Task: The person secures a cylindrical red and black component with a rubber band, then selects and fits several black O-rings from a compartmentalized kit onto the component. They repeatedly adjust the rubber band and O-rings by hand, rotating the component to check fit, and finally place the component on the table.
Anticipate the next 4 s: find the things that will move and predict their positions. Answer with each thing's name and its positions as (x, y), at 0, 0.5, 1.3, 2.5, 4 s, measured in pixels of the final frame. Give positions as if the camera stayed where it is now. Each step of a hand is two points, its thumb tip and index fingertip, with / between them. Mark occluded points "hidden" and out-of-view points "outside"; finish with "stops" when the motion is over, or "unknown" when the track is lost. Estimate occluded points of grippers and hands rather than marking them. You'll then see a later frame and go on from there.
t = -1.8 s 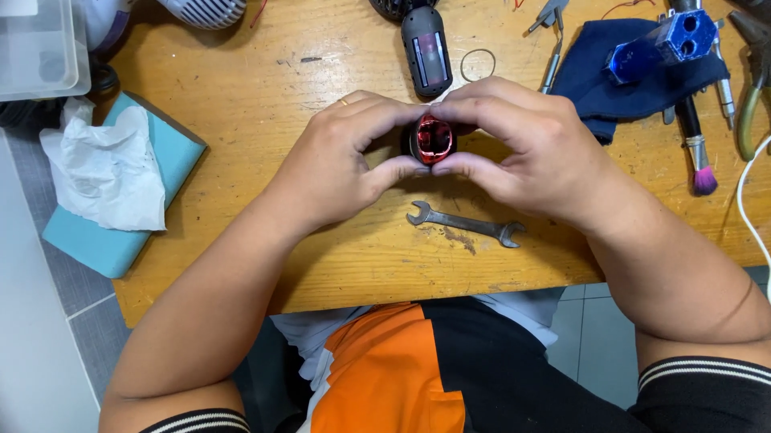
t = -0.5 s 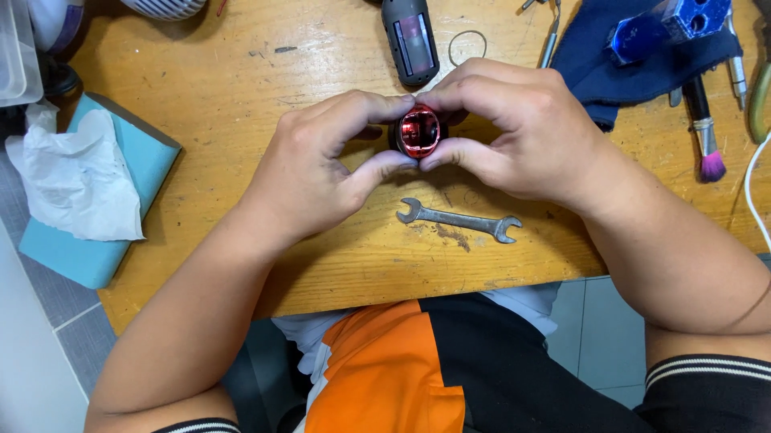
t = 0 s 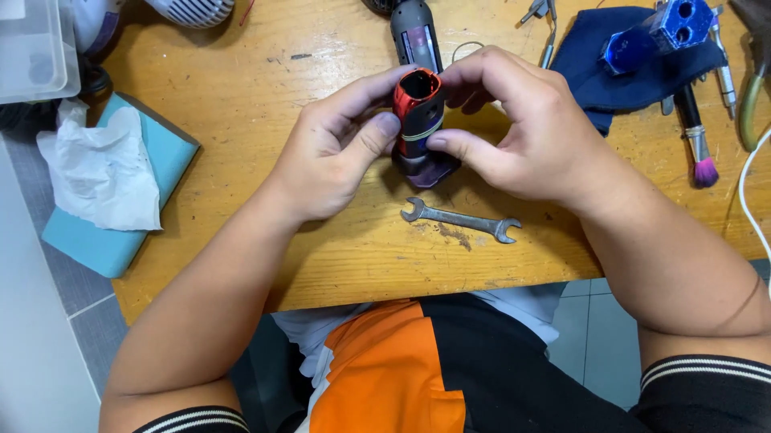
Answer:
red and black cylindrical component with rubber band: (417, 118) (384, 92) (377, 111) (392, 99) (422, 148)
purple base stand: (428, 168) (406, 142) (425, 131) (438, 127) (389, 205)
left hand: (396, 123)/(414, 74) (359, 96)/(352, 16) (343, 110)/(368, 75) (396, 158)/(389, 78) (421, 188)/(433, 127)
right hand: (430, 144)/(442, 86) (422, 185)/(433, 73) (413, 195)/(450, 95) (448, 177)/(452, 84) (450, 145)/(443, 80)

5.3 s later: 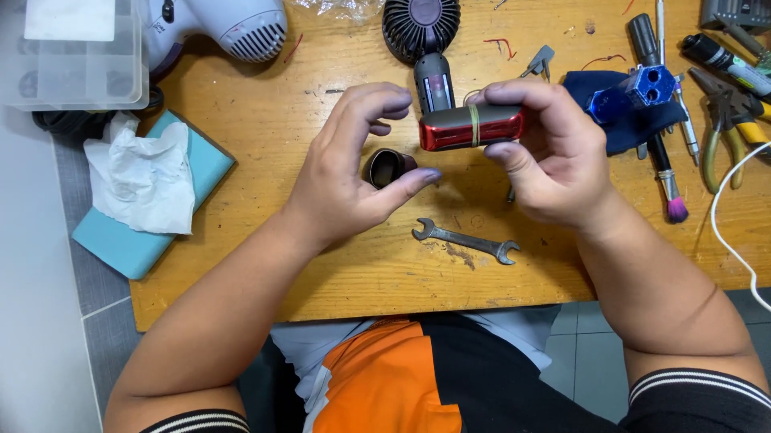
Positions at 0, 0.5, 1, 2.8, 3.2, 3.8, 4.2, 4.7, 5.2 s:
red and black cylindrical component with rubber band: (472, 126) (457, 153) (451, 141) (433, 123) (412, 96) (421, 107) stops
left hand: (433, 175)/(407, 101) (430, 176)/(429, 133) (424, 167)/(426, 128) (422, 141)/(425, 100) (406, 112)/(409, 68) (411, 125)/(419, 89) stops
right hand: (492, 147)/(496, 94) (478, 176)/(475, 128) (472, 177)/(476, 108) unknown

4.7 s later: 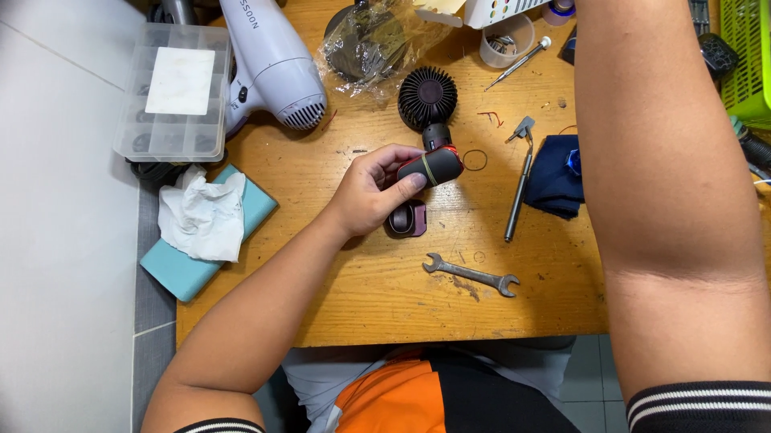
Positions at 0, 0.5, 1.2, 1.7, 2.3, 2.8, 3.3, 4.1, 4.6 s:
red and black cylindrical component with rubber band: (429, 168) (429, 168) (429, 169) (427, 167) (435, 172) (468, 194) (478, 189) (458, 207) (457, 213)
left hand: (421, 179)/(428, 155) (419, 177)/(427, 154) (421, 179)/(429, 155) (423, 185)/(429, 150) (431, 198)/(425, 160) (447, 224)/(442, 162) (437, 245)/(415, 183) (441, 216)/(444, 190) (443, 211)/(446, 195)
right hand: (539, 52)/(557, 36) (537, 58)/(553, 46) (529, 72)/(540, 65) unknown

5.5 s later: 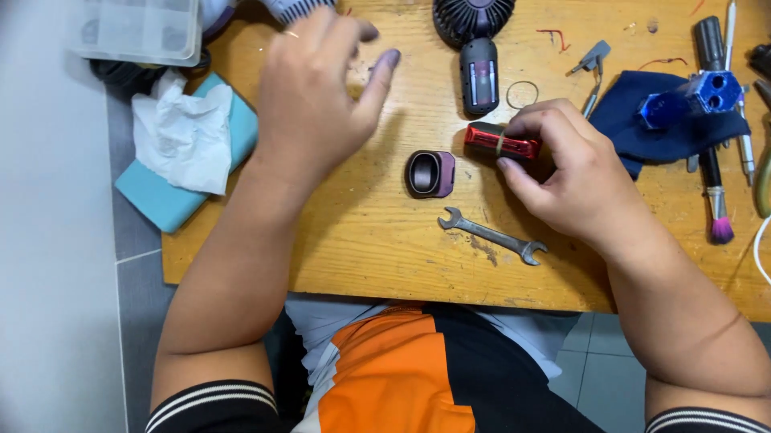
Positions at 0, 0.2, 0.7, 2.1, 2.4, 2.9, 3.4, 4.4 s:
clear plastic O-ring kit box: (135, 24) (135, 24) (137, 23) (479, 175) (470, 175) (345, 154) (367, 126) (372, 115)
left hand: (394, 56)/(373, 45) (255, 36)/outside (200, 74)/outside (438, 244)/(458, 184) (428, 239)/(423, 134) (357, 213)/(229, 126) (360, 201)/(280, 84) (367, 201)/(298, 87)
right hand: (508, 161)/(512, 133) (506, 163)/(513, 126) (499, 164)/(510, 111) (524, 219)/(500, 195) (514, 182)/(495, 171) (373, 40)/(363, 38) (439, 39)/(461, 8) (395, 152)/(400, 161)

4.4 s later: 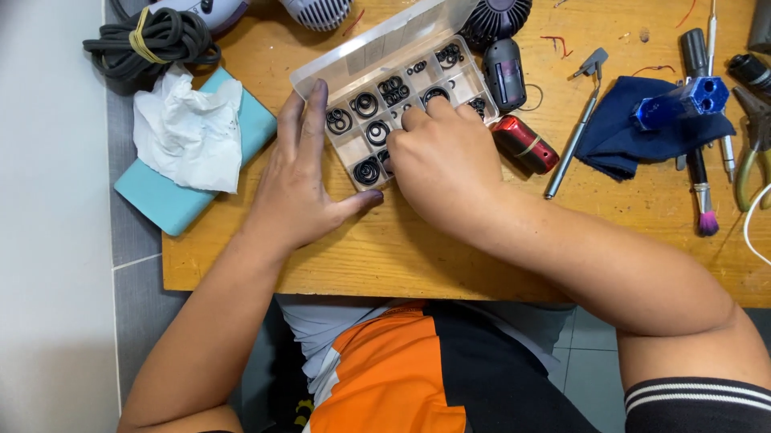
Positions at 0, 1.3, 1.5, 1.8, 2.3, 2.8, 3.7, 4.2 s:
clear plastic O-ring kit box: (398, 111) (414, 111) (421, 108) stops
black rubber O-ring: hidden (549, 125) (544, 131) (549, 125) (553, 121) (549, 144) (546, 151) (541, 151)
left hand: (381, 199)/(319, 84) (340, 129)/(302, 53) (323, 109)/(301, 39) (434, 144)/(414, 94) (518, 172)/(509, 130) (509, 172)/(528, 116) (504, 174)/(522, 120) (506, 170)/(516, 120)
right hand: (409, 150)/(412, 160) (552, 121)/(547, 112) (542, 128)/(544, 126) (546, 123)/(551, 119) (554, 116)/(554, 109) (547, 134)/(546, 125) (555, 150)/(547, 123) (545, 158)/(542, 119)

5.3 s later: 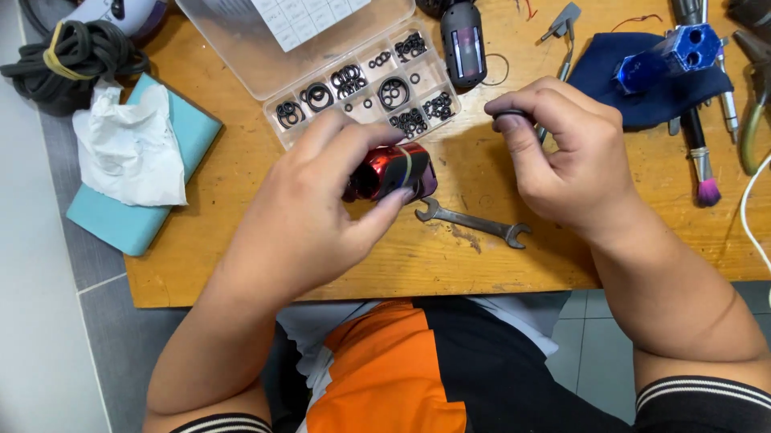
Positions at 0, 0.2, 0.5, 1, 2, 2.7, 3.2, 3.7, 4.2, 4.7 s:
red and black cylindrical component with rubber band: (392, 171) (392, 183) (403, 183) (408, 181) (476, 141) stops
purple base stand: (423, 178) (423, 178) (423, 178) (429, 177) (453, 141) stops
black rubber O-ring: (512, 114) (507, 122) (502, 127) (492, 145) (510, 130) (497, 187) (513, 221) (496, 188) (482, 156) (481, 153)
left hand: (403, 194)/(395, 139) (407, 201)/(389, 156) (425, 190)/(386, 166) (422, 168)/(388, 170) (484, 189)/(480, 80) (487, 190)/(493, 188) (483, 218)/(475, 237) (465, 194)/(451, 209) (458, 163)/(447, 170) (456, 154)/(443, 160)
right hand: (507, 112)/(492, 111) (504, 121)/(488, 120) (499, 127)/(485, 125) (490, 147)/(477, 143) (515, 123)/(515, 113) (504, 187)/(506, 187) (545, 226)/(569, 237) (530, 192)/(564, 205) (494, 160)/(509, 170) (502, 156)/(515, 161)

